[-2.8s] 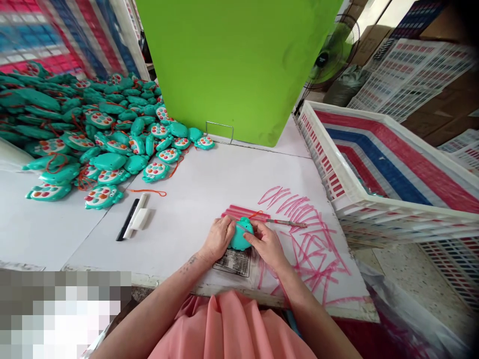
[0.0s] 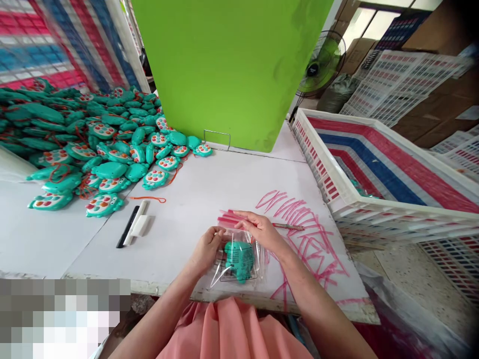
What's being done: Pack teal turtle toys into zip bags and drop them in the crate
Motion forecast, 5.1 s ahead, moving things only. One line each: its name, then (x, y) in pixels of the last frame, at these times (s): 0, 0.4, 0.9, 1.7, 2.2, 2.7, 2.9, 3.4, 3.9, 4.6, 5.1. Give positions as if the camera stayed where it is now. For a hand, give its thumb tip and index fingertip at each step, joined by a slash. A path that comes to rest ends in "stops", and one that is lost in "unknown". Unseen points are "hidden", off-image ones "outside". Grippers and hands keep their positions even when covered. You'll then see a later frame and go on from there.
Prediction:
teal turtle toy: (239, 258) (239, 262) (242, 251) (241, 250) (241, 250) (243, 252) (243, 250) (239, 248) (237, 241) (214, 225) (214, 225)
clear zip bag: (237, 259) (236, 262) (239, 253) (238, 254) (239, 255) (240, 255) (239, 252) (236, 251) (235, 244) (213, 227) (213, 227)
stack of clear bags with pink strips: (238, 247) (238, 247) (238, 247) (238, 247) (238, 247) (238, 247) (238, 247) (241, 245) (235, 242) (206, 225) (206, 225)
slim utility knife: (289, 226) (289, 226) (289, 226) (289, 226) (289, 226) (289, 226) (289, 226) (289, 226) (289, 226) (289, 226) (317, 221)
left hand: (226, 230)/(226, 234) (229, 236)/(234, 239) (228, 230)/(228, 229) (225, 231)/(228, 227) (227, 233)/(218, 242) (232, 234)/(223, 243) (233, 231)/(223, 240) (232, 225)/(238, 211) (225, 222)/(222, 219) (260, 208)/(258, 209) (275, 223)/(279, 220)
right hand: (243, 222)/(233, 212) (229, 233)/(214, 222) (316, 216)/(315, 213) (261, 229)/(260, 227) (264, 222)/(258, 225) (278, 222)/(275, 224) (307, 227)/(301, 226) (339, 249)/(330, 247) (338, 250)/(328, 250) (354, 244)/(345, 240) (322, 240)/(342, 234)

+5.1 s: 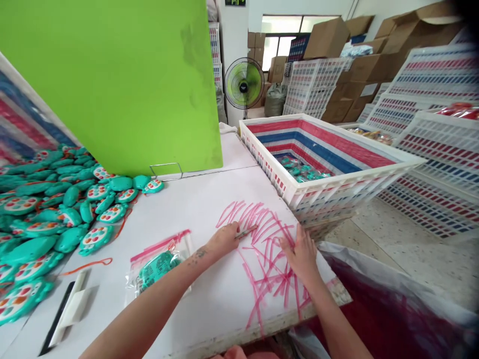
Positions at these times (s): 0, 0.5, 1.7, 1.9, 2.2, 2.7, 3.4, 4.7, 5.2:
slim utility knife: (246, 231) (201, 208) (199, 212) stops
bunch of pink plastic strips: (268, 249) (258, 245) (263, 253) (262, 248) (261, 254) (259, 256) (271, 229) (244, 242) (262, 244)
left hand: (236, 239)/(240, 234) (197, 213)/(198, 206) (266, 245)/(276, 238) (269, 257)/(268, 222) (263, 266)/(262, 242) (254, 251)/(254, 254) (240, 223)/(238, 232) (247, 245)/(237, 253) (250, 246)/(245, 257)
right hand: (282, 238)/(298, 225) (241, 287)/(262, 243) (256, 258)/(271, 229) (258, 258)/(266, 231) (265, 252)/(266, 230) (255, 256)/(258, 259) (279, 199)/(276, 209) (235, 232)/(238, 238) (252, 231)/(248, 230)

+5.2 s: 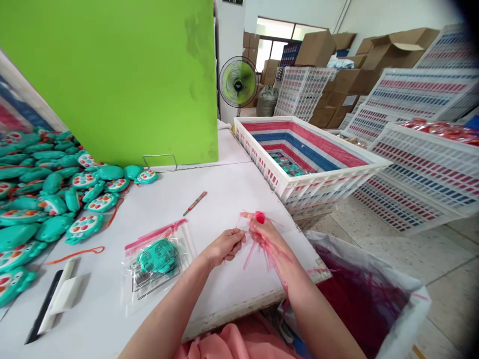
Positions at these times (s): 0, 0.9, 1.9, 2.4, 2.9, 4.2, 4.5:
bunch of pink plastic strips: (259, 227) (258, 232) (315, 254) (287, 289) (262, 275) (246, 232) (238, 233)
left hand: (248, 230)/(242, 241) (245, 234)/(244, 241) (259, 249)/(264, 246) (274, 279)/(298, 273) (251, 257)/(251, 256) (236, 244)/(237, 251) (229, 249)/(231, 250)
right hand: (249, 216)/(245, 217) (247, 235)/(257, 234) (307, 257)/(308, 257) unknown

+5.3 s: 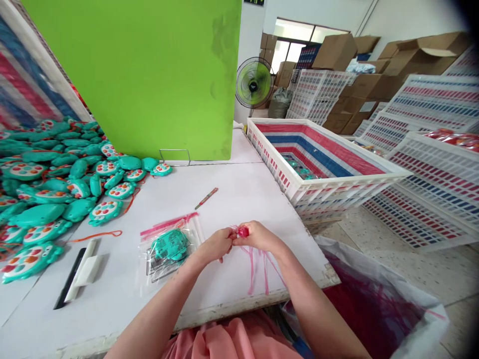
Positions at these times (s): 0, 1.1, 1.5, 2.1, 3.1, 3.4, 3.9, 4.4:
bunch of pink plastic strips: (243, 234) (252, 220) (242, 233) (241, 231) (241, 232) (244, 235) (245, 280) (229, 266)
left hand: (233, 244)/(235, 243) (254, 246)/(251, 254) (236, 243)/(238, 249) (234, 237)/(229, 246) (236, 241)/(231, 215) (231, 236)/(232, 223) (231, 261)/(232, 261) (238, 257)/(233, 277)
right hand: (234, 242)/(242, 240) (244, 212)/(246, 222) (232, 240)/(240, 243) (240, 239)/(240, 237) (235, 224)/(233, 228) (234, 230)/(233, 234) (226, 280)/(235, 278) (227, 244)/(228, 261)

